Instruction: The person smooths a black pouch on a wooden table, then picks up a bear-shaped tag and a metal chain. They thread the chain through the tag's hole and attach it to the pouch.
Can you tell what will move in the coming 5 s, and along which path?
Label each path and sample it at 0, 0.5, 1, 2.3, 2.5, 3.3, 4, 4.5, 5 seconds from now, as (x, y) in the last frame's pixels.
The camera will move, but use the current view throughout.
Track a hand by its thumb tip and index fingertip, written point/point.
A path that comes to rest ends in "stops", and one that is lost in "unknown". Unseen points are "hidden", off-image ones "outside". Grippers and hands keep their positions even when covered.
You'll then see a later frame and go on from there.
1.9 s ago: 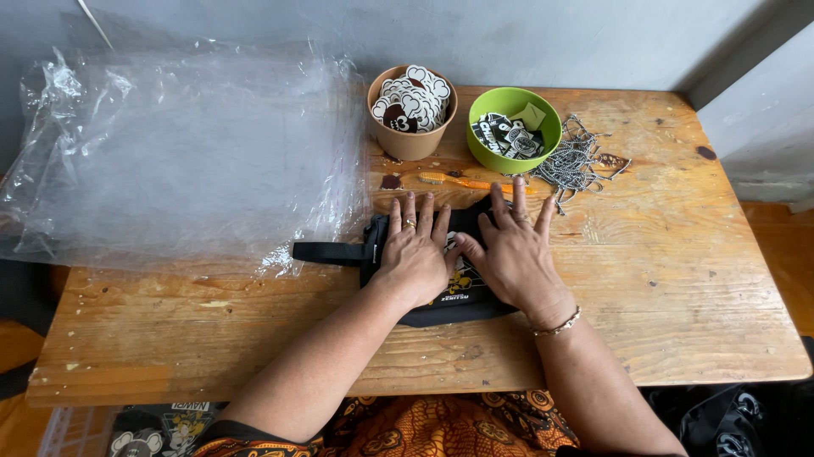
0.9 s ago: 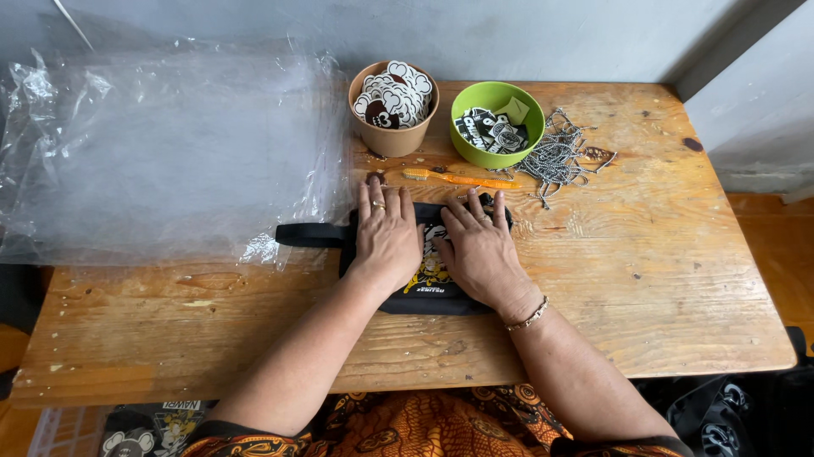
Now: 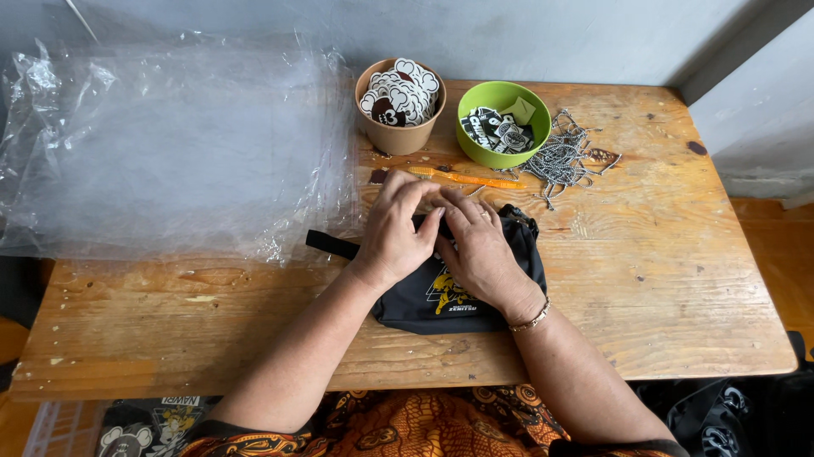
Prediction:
black printed pouch: (455, 272) (456, 272) (460, 265) (467, 256) (467, 252) (461, 272) (462, 275) (460, 275) (458, 245)
left hand: (438, 208)/(438, 189) (445, 204)/(439, 191) (418, 194)/(393, 205) (430, 229)/(436, 196) (438, 225)/(445, 200) (432, 242)/(436, 228) (430, 243)/(428, 234) (428, 238)/(422, 232) (417, 218)/(410, 217)
right hand: (432, 237)/(433, 207) (431, 241)/(439, 230) (443, 219)/(455, 217) (472, 204)/(473, 212) (474, 202)/(479, 207) (441, 249)/(448, 229) (434, 252)/(447, 240) (428, 252)/(441, 236) (426, 238)/(448, 186)

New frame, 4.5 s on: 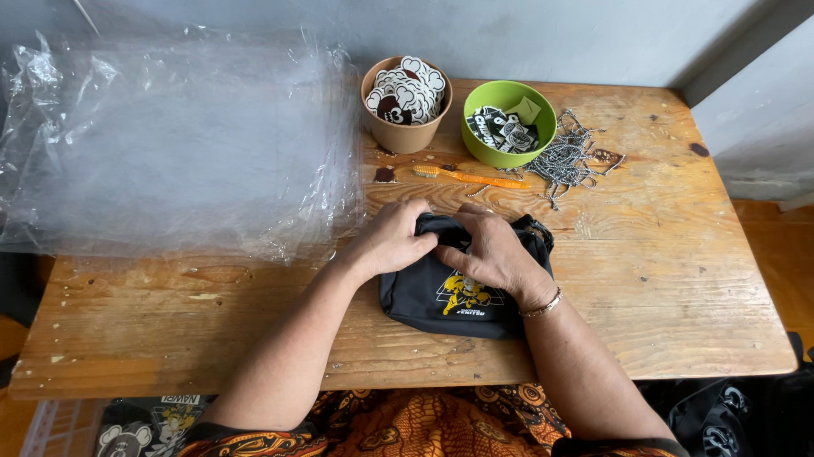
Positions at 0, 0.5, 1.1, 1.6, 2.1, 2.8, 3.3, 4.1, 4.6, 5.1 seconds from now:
black printed pouch: (466, 275) (463, 245) (458, 245) (456, 244) (455, 248) stops
left hand: (434, 238)/(428, 232) (422, 218)/(415, 217) (414, 205)/(401, 193) (466, 222)/(444, 194) (471, 246)/(442, 194) (469, 260)/(455, 219) (459, 262)/(459, 213) (456, 264)/(453, 217) (465, 270)/(455, 214) (450, 269)/(453, 222)
right hand: (434, 252)/(447, 236) (432, 238)/(454, 186) (398, 263)/(418, 207) (418, 273)/(424, 226) (437, 273)/(448, 214) (459, 257)/(485, 212) (431, 257)/(457, 208) (430, 247)/(471, 207) (413, 272)/(446, 214) (471, 232)/(507, 192)

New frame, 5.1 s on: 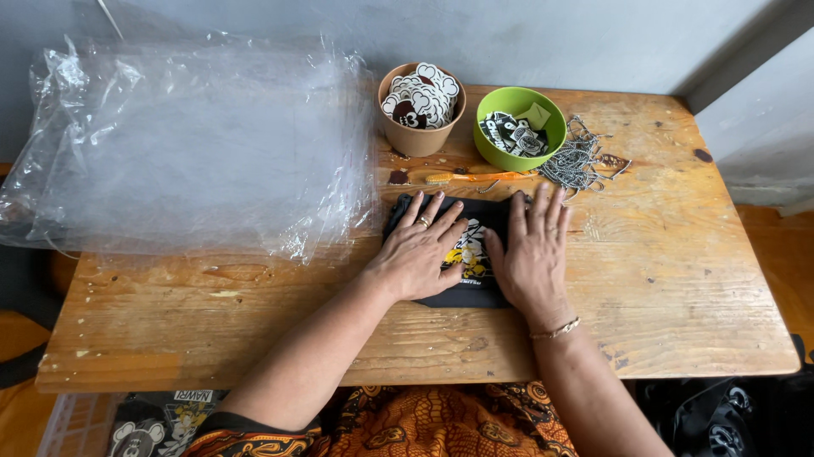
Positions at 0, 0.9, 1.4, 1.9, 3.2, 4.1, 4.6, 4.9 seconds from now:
black printed pouch: (471, 251) (451, 252) (455, 252) (452, 251) (455, 251) (452, 254) (436, 265) (431, 264)
left hand: (463, 268)/(465, 222) (449, 247)/(441, 208) (449, 248)/(443, 206) (454, 248)/(442, 207) (454, 251)/(439, 209) (451, 253)/(439, 212) (460, 249)/(458, 212) (465, 231)/(457, 218)
right hand: (483, 232)/(518, 194) (459, 237)/(487, 197) (461, 235)/(501, 198) (446, 243)/(480, 205) (467, 240)/(494, 202) (499, 236)/(513, 203) (483, 240)/(497, 209) (482, 243)/(494, 210)

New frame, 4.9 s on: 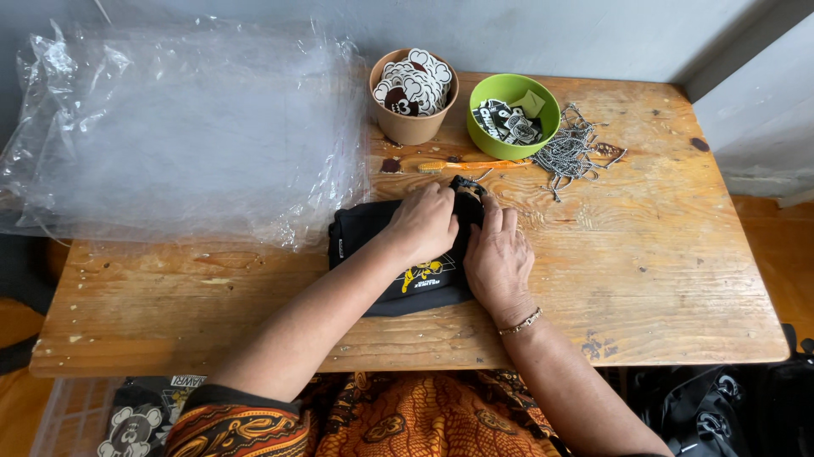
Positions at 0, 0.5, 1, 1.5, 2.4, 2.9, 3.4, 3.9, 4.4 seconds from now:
brown and white bear-shaped tag: hidden hidden hidden (424, 68) (444, 106) (451, 221) (450, 215) (452, 226) (454, 229)
pile of metal ball chains: (570, 150) (570, 150) (570, 150) (570, 150) (570, 150) (570, 150) (570, 150) (570, 150) (546, 168)
orange toothbrush: (476, 165) (476, 165) (476, 165) (476, 165) (476, 165) (476, 165) (476, 165) (476, 165) (453, 169)
left hand: (456, 220)/(448, 207) (443, 202)/(443, 197) (445, 203)/(443, 199) (445, 205)/(442, 205) (445, 191)/(443, 200) (456, 200)/(452, 174) (443, 202)/(448, 178) (448, 206)/(449, 199) (450, 209)/(451, 202)
right hand: (473, 232)/(485, 199) (472, 232)/(478, 211) (452, 145)/(460, 140) (408, 102)/(430, 80) (477, 112)/(481, 103) (460, 190)/(454, 182) (463, 203)/(460, 192) (523, 180)/(531, 163) (517, 197)/(520, 194)

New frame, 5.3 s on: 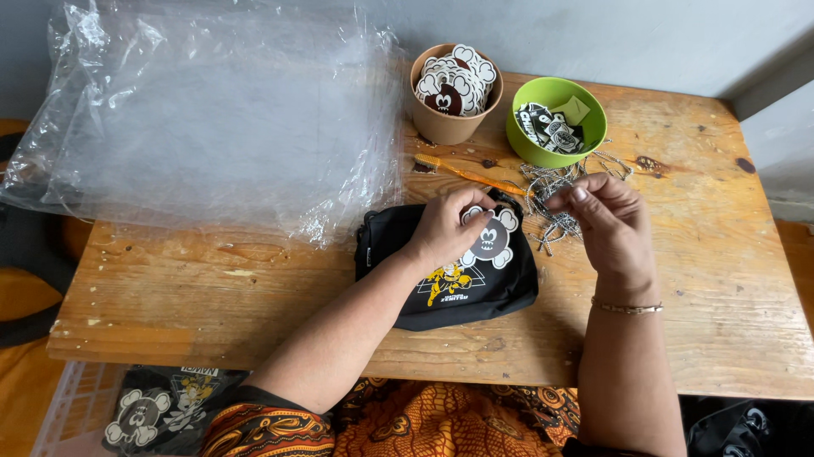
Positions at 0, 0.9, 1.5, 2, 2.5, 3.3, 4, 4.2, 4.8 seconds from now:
brown and white bear-shaped tag: (488, 237) (479, 239) (488, 255) (497, 232) stops
single metal ball chain: (549, 211) (520, 216) (495, 211) (533, 210) (503, 206) (508, 204) (511, 210) (506, 212) (504, 213)
left hand: (489, 211)/(494, 202) (491, 193)/(488, 217) (495, 219)/(495, 226) (493, 215)/(493, 208) (495, 213)/(501, 201) (500, 222)/(509, 206) stops
right hand: (575, 192)/(570, 197) (549, 236)/(554, 232) (496, 208)/(493, 208) (543, 198)/(538, 200) (508, 210)/(511, 212) (516, 205)/(517, 208) (515, 209)/(519, 214) (509, 213)/(512, 213) (507, 216)/(512, 221)

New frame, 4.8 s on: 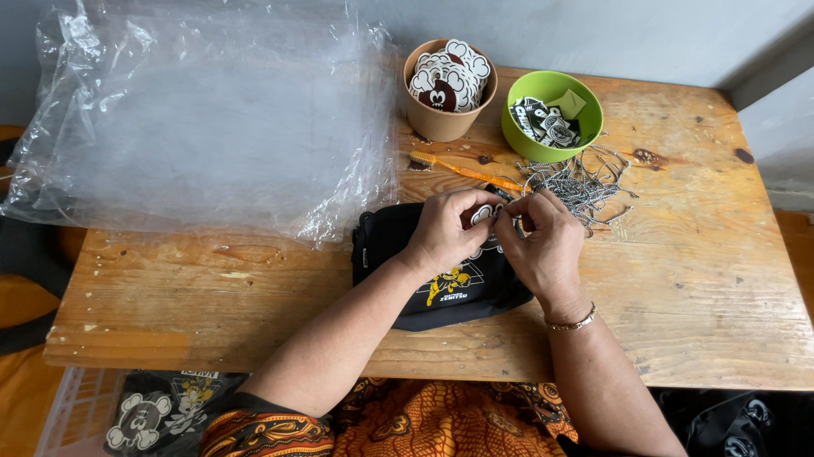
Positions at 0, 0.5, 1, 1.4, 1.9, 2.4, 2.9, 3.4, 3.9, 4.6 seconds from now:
brown and white bear-shaped tag: (491, 227) (491, 228) (491, 230) (491, 235) (492, 242) (494, 240) (489, 240) (483, 239) (484, 242) (485, 249)
single metal ball chain: (500, 209) (500, 212) (498, 214) (498, 212) (501, 214) (499, 214) (497, 209) (477, 210) (473, 205) (492, 217)
left hand: (495, 218)/(505, 200) (495, 221)/(504, 204) (492, 222)/(502, 179) (499, 225)/(509, 201) (503, 221)/(507, 218) (499, 215)/(505, 216) (499, 211)/(502, 214) (467, 190)/(473, 201) (453, 182)/(453, 186) (468, 186)/(470, 195)
right hand: (503, 213)/(509, 218) (503, 213)/(509, 213) (500, 215)/(506, 207) (498, 218)/(501, 208) (500, 220)/(503, 214) (500, 221)/(503, 213) (498, 218)/(500, 209) (486, 231)/(487, 225) (486, 236)/(485, 218) (508, 208)/(512, 228)

